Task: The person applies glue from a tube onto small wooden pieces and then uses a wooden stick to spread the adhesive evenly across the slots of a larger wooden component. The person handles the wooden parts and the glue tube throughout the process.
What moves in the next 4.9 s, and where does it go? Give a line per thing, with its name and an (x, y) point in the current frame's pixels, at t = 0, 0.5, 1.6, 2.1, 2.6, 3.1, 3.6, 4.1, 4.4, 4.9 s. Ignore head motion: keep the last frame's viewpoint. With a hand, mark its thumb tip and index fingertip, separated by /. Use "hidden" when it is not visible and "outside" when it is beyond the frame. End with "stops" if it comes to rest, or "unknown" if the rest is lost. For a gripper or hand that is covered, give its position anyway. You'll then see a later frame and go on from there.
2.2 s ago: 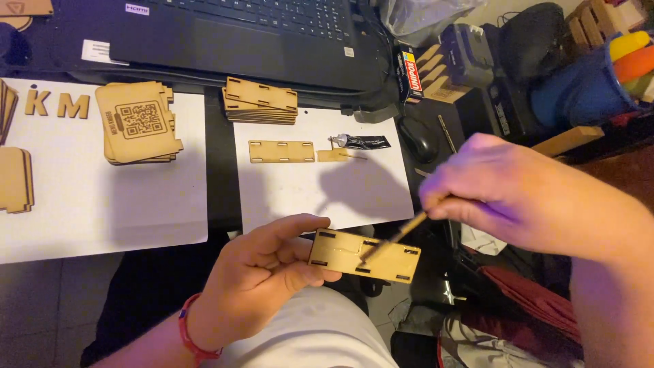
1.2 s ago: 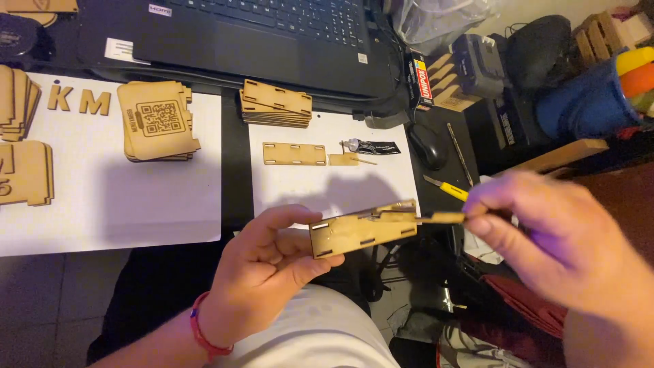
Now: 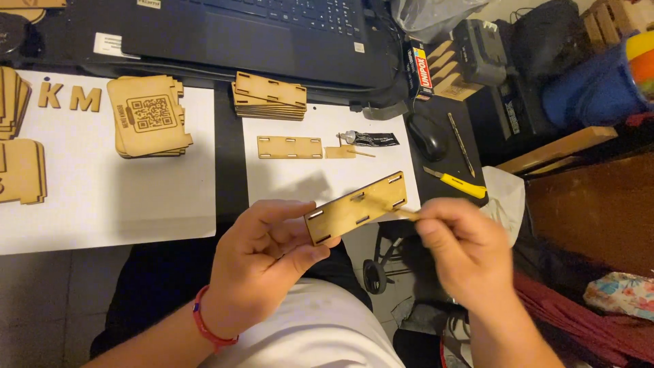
notched wooden stick: (391, 208) (384, 229) (396, 218) (398, 228) (403, 215) (364, 226) (357, 234) (365, 226) (354, 233) (346, 241)
right hand: (422, 225)/(420, 222) (424, 237)/(422, 233) (427, 235)/(425, 234) (429, 239)/(427, 241) (440, 236)/(438, 238) (395, 257)/(394, 254) (391, 253)/(389, 252) (397, 251)/(395, 252) (384, 264)/(382, 263) (377, 267)/(377, 268)

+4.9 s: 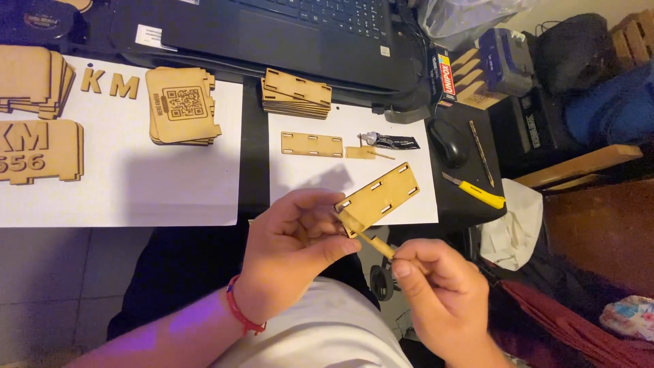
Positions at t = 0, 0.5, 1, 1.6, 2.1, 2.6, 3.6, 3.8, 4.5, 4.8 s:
slotted rectangular wooden plate: (376, 199) (377, 198) (380, 216) (378, 257) (351, 228) (363, 234) (366, 214) stops
notched wooden stick: (369, 237) (388, 224) (422, 215) (419, 215) (396, 202) (386, 214) (389, 243) (394, 245) stops
left hand: (356, 247)/(340, 200) (348, 245)/(337, 195) (349, 247)/(346, 195) (333, 241)/(359, 209) (311, 195)/(340, 184) (330, 226)/(346, 195) (335, 255)/(338, 201) (339, 256)/(341, 202) stops
right hand: (399, 264)/(398, 265) (424, 251)/(421, 248) (462, 239)/(463, 231) (443, 225)/(439, 226) (421, 213)/(415, 218) (424, 226)/(423, 234) (433, 253)/(435, 260) (442, 253)/(442, 255) stops

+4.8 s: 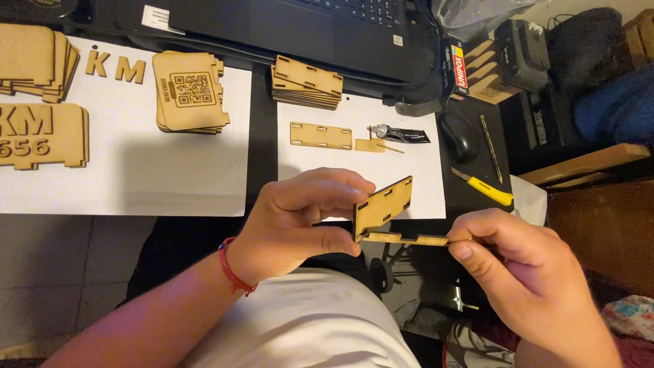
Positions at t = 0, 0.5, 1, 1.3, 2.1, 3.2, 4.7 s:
slotted rectangular wooden plate: (383, 208) (383, 205) (385, 203) (384, 204) (382, 210) (382, 215) (388, 220)
notched wooden stick: (407, 239) (406, 240) (413, 236) (413, 234) (441, 220) (422, 213) (605, 269)
left hand: (353, 253)/(356, 202) (353, 251)/(359, 197) (353, 251)/(359, 196) (352, 249)/(357, 196) (350, 253)/(353, 197) (350, 256)/(351, 199) (321, 245)/(340, 190)
right hand: (455, 249)/(456, 250) (457, 249)/(455, 250) (463, 247)/(462, 248) (463, 244)/(462, 247) (499, 234)/(497, 230) (473, 227)/(473, 224) outside

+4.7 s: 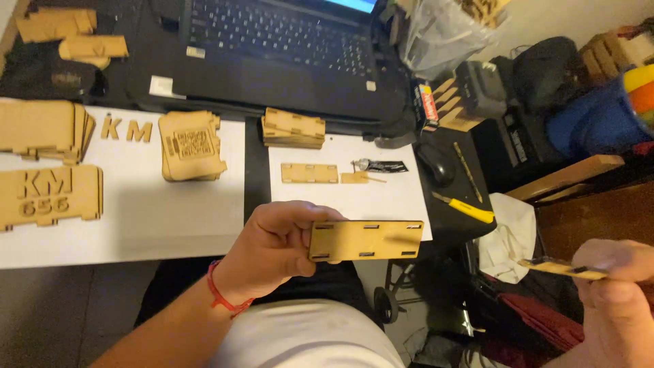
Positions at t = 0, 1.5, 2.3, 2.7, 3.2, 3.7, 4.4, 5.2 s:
slotted rectangular wooden plate: (366, 240) (406, 204) (406, 204) (408, 206) (413, 222) (417, 231) (426, 274) (425, 268)
notched wooden stick: (562, 269) (415, 217) (421, 222) (422, 207) (428, 202) (440, 210) (441, 220) (437, 225)
left hand: (310, 267)/(323, 217) (357, 246)/(357, 195) (363, 243)/(360, 195) (365, 242)/(362, 192) (367, 250)/(369, 196) (364, 256)/(370, 201) (362, 287)/(385, 231) (364, 285)/(382, 232)
right hand: (611, 283)/(605, 269) (460, 240)/(460, 236) (464, 247)/(463, 243) (467, 229)/(468, 227) (482, 214)/(484, 210) (500, 212)/(497, 211) (502, 197)/(499, 197) (494, 212)/(484, 207)

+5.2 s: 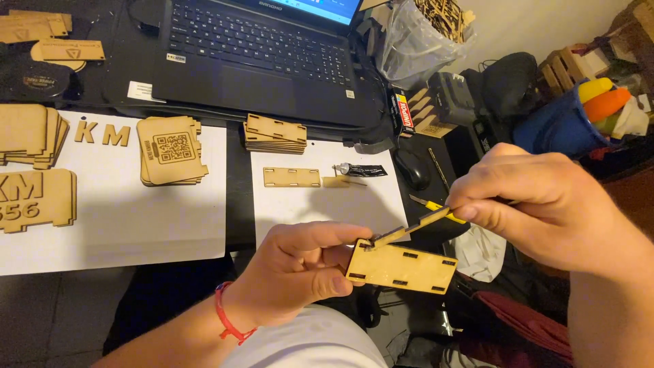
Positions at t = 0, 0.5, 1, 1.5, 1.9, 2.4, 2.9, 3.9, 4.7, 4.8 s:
slotted rectangular wooden plate: (402, 267) (395, 263) (386, 237) (394, 244) (394, 244) (392, 244) (391, 245) (397, 253) (390, 256) (387, 254)
notched wooden stick: (412, 227) (427, 230) (436, 253) (401, 248) (403, 235) (403, 237) (401, 232) (416, 222) (429, 205) (439, 216)
left hand: (346, 286)/(362, 234) (343, 280)/(362, 231) (341, 274)/(342, 221) (349, 280)/(351, 226) (349, 277)/(353, 224) (348, 278)/(353, 223) (348, 279)/(351, 224) (346, 281)/(353, 228) (338, 279)/(345, 227) (334, 279)/(342, 226)
right hand: (462, 213)/(454, 209) (486, 219)/(477, 214) (492, 265)/(491, 249) (462, 243)/(452, 240) (464, 238)/(455, 233) (465, 236)/(460, 238) (463, 237)/(460, 231) (468, 218)/(460, 210) (481, 201)/(475, 199) (494, 212)/(484, 204)

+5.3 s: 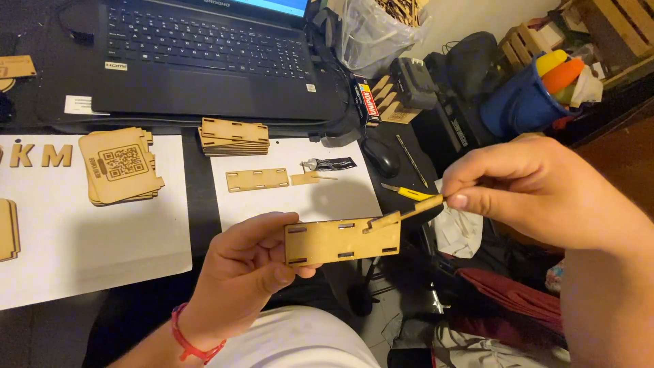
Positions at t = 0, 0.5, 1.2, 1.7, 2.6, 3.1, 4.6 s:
slotted rectangular wooden plate: (342, 240) (342, 241) (342, 260) (338, 260) (330, 229) (331, 223) (316, 203)
notched wooden stick: (405, 215) (403, 205) (407, 232) (385, 219) (370, 243) (370, 237) (328, 243)
left hand: (292, 277)/(293, 219) (290, 278)/(294, 220) (282, 277)/(300, 225) (282, 282)/(301, 227) (289, 275)/(282, 226) (293, 269)/(280, 223) (300, 259)/(274, 224)
right hand: (454, 204)/(451, 202) (449, 196)/(443, 190) (437, 200)/(433, 201) (420, 189)/(416, 186) (407, 264)/(411, 262) (406, 260)/(406, 259) (346, 269)/(348, 273)

